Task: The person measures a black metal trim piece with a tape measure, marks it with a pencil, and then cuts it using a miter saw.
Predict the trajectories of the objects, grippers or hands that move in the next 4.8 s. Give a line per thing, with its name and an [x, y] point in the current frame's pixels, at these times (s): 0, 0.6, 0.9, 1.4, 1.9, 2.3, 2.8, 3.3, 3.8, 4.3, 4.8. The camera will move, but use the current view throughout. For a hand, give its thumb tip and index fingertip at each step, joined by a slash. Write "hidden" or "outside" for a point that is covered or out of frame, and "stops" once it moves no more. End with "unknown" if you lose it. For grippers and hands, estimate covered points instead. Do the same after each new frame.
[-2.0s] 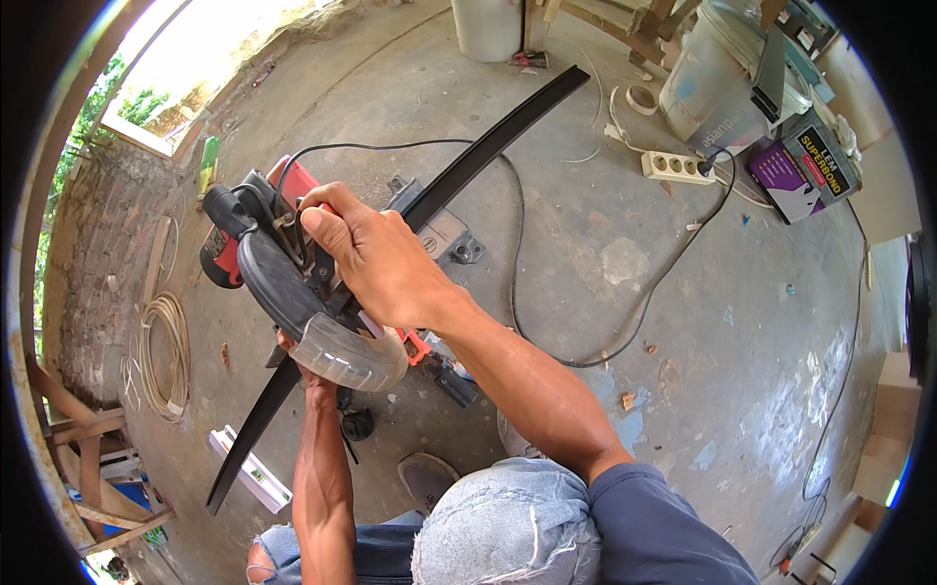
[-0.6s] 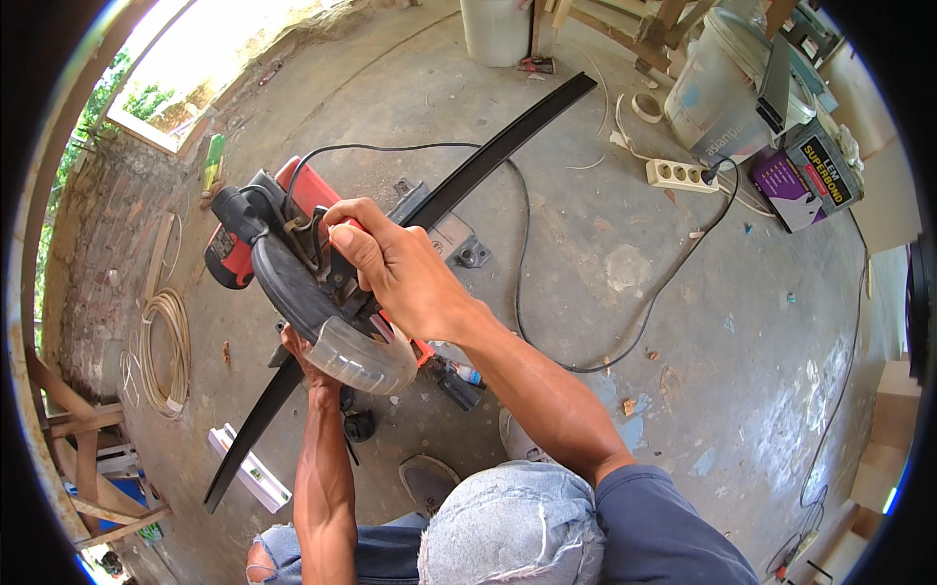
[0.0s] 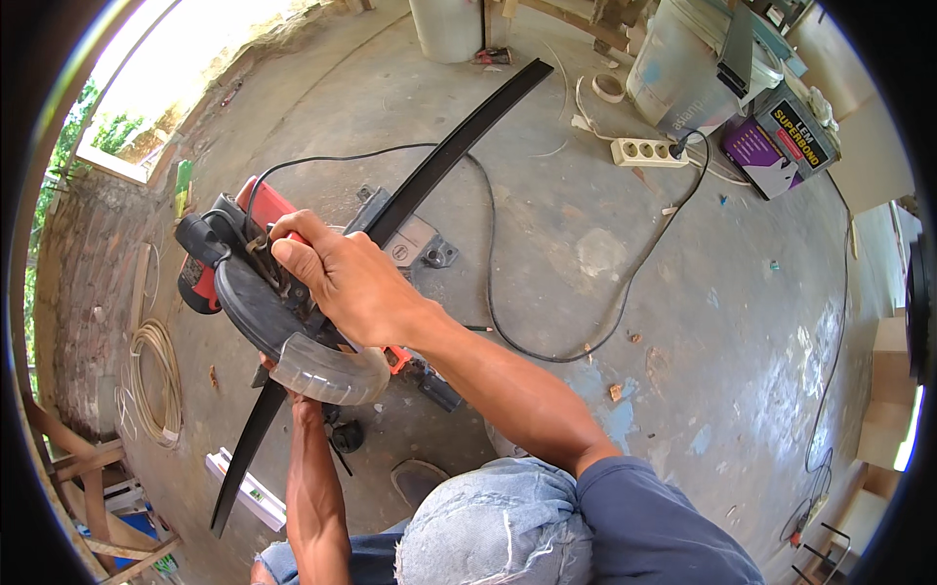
right hand: [283, 244]/[290, 239] [282, 244]/[290, 242] [282, 245]/[291, 240] [287, 247]/[293, 242] [294, 254]/[298, 246] [293, 250]/[297, 245] [285, 246]/[293, 238] [293, 253]/[299, 247] [307, 261]/[307, 248] [329, 274]/[324, 259] [284, 238]/[288, 230]

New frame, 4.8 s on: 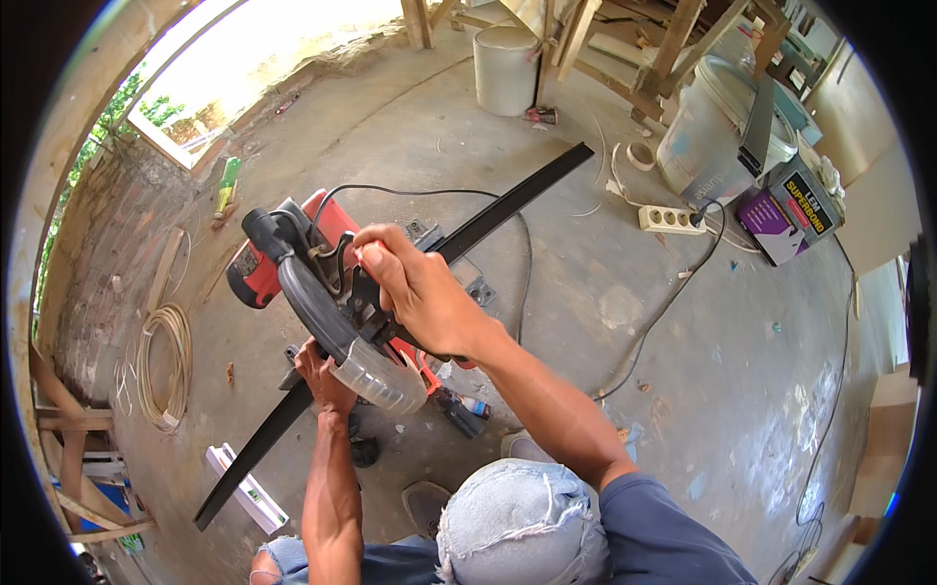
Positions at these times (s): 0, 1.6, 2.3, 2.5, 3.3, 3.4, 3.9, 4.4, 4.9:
red and black miter saw: [334, 307] [293, 241] stops
black metal trim piece: [498, 212] [508, 223] [546, 196] [563, 180] [633, 138] [638, 118] [648, 82] [658, 109] [557, 134]
black metal trim piece: [272, 426] [304, 420] [281, 415] [289, 419] stops
left hand: [354, 363]/[340, 350] [377, 357]/[367, 338] [299, 409]/[286, 393] [267, 409]/[252, 388] [325, 415]/[301, 366] [483, 328]/[391, 211] [662, 117]/[632, 119] [670, 167]/[627, 153] [633, 137]/[607, 141]
right hand: [373, 252]/[370, 247] [531, 204]/[530, 210] [545, 202]/[547, 188] [548, 200]/[553, 171] [575, 227]/[580, 199] [572, 231]/[576, 203] [618, 289]/[612, 247] [614, 293]/[614, 253] [516, 356]/[550, 292]

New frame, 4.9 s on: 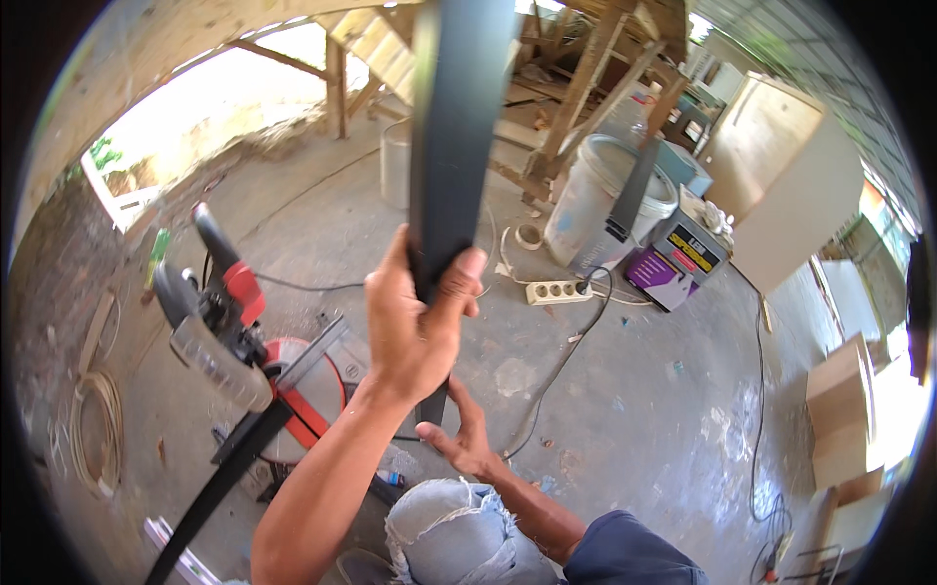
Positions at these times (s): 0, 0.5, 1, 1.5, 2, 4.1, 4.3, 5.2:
black metal trim piece: [444, 234] [544, 233] [106, 480] hidden [69, 485] [95, 483] [98, 485] [82, 502]
black and yellow tape measure: [297, 524] [297, 524] [297, 524] [302, 518] [248, 480] [146, 472] [163, 467] [427, 441]
left hand: [479, 249]/[464, 251] [566, 254]/[557, 240] unknown
right hand: [417, 427]/[442, 370] [463, 415]/[484, 384] [355, 478]/[335, 473] [320, 527]/[302, 531] [250, 521]/[220, 470] [156, 505]/[101, 452] [171, 497]/[122, 456] [422, 450]/[411, 430]

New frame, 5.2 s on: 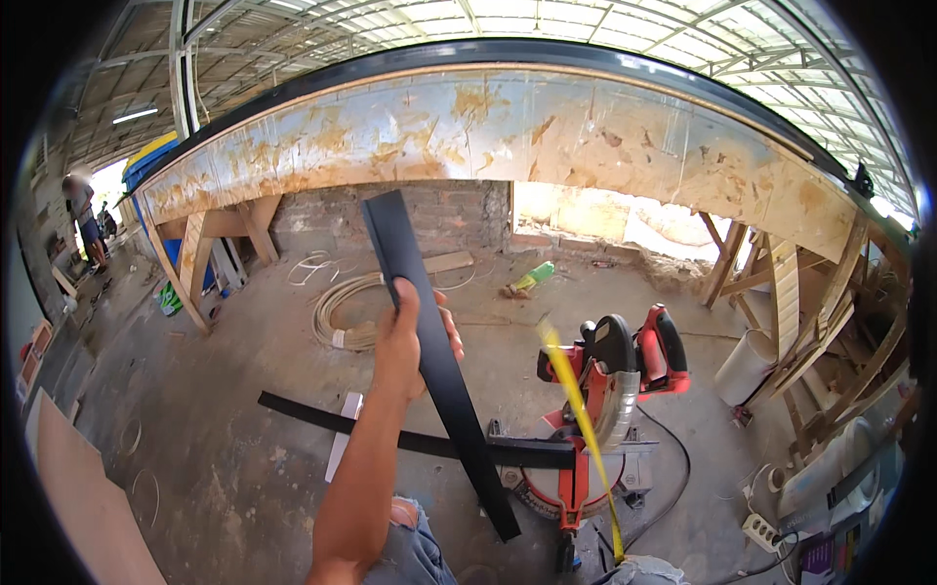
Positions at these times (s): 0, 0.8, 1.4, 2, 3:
black metal trim piece: [436, 358] [450, 366] [449, 400] [416, 432] [414, 425]
black and yellow tape measure: [618, 556] [569, 526] [586, 522] [647, 513] [648, 506]
left hand: [415, 293]/[443, 314] [377, 285]/[437, 311] [341, 279]/[396, 305] [254, 293]/[289, 304] [250, 288]/[285, 300]
right hand: [608, 559]/[618, 541] [558, 529]/[562, 508] [575, 526]/[580, 503] [640, 521]/[646, 493] [643, 510]/[649, 486]

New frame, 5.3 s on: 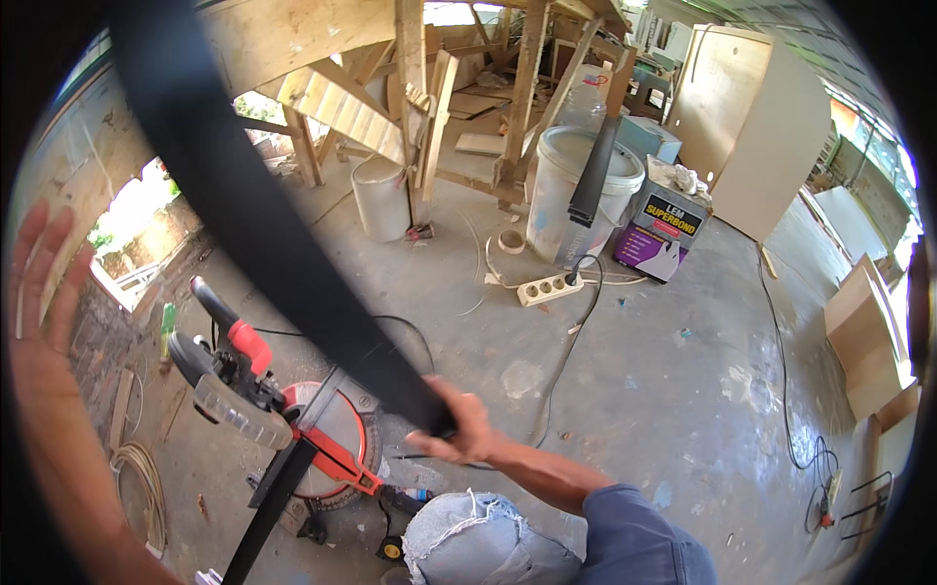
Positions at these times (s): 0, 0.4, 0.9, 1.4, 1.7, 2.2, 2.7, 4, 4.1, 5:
black metal trim piece: [278, 263] [637, 246] [617, 173] [603, 175] hidden hidden hidden hidden hidden hidden
black metal trim piece: [268, 515] [268, 515] [268, 515] [268, 515] [268, 515] [174, 560] [189, 562] outside outside [256, 497]
right hand: [409, 443]/[421, 378] [611, 281]/[636, 274] [602, 191]/[617, 208] [592, 191]/[592, 198] [638, 253]/[630, 255] [334, 448]/[331, 435] [346, 443]/[345, 434] [310, 576]/[268, 527] outside/[273, 538] [385, 402]/[359, 387]

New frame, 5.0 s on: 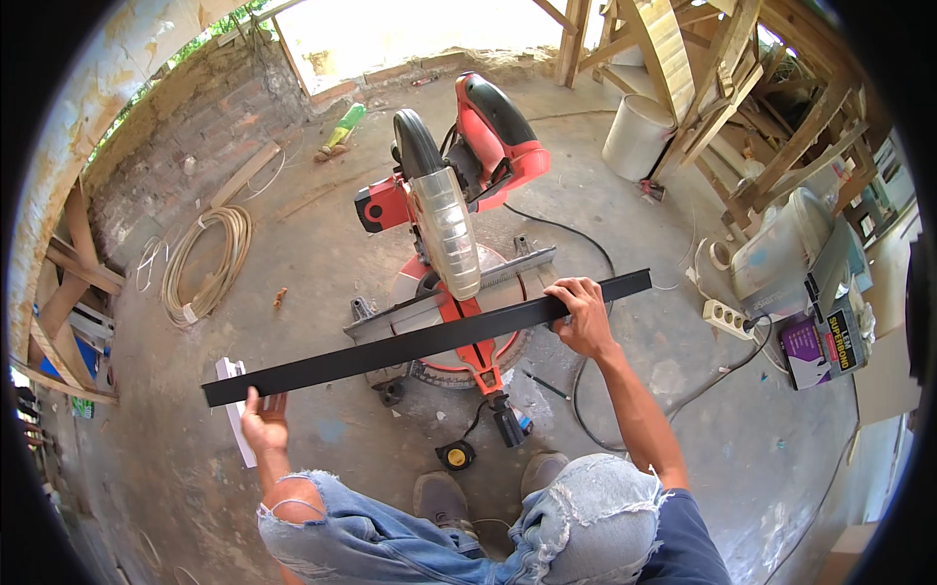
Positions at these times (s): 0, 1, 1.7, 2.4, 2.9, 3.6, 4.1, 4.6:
black metal trim piece: [432, 341] [395, 334] [324, 355] [313, 370] [308, 370] [396, 357] [413, 342] [410, 338]
left hand: [245, 386]/[250, 378] [274, 377]/[249, 367] [278, 388]/[203, 357] [275, 401]/[214, 408] [276, 399]/[216, 414] [218, 432]/[204, 431] [225, 423]/[217, 427] [228, 413]/[216, 417]
right hand: [561, 320]/[551, 290] [594, 296]/[589, 264] [636, 288]/[634, 256] [627, 285]/[623, 255] [629, 284]/[622, 256] [549, 317]/[535, 286] [487, 329]/[475, 300] [481, 326]/[478, 309]

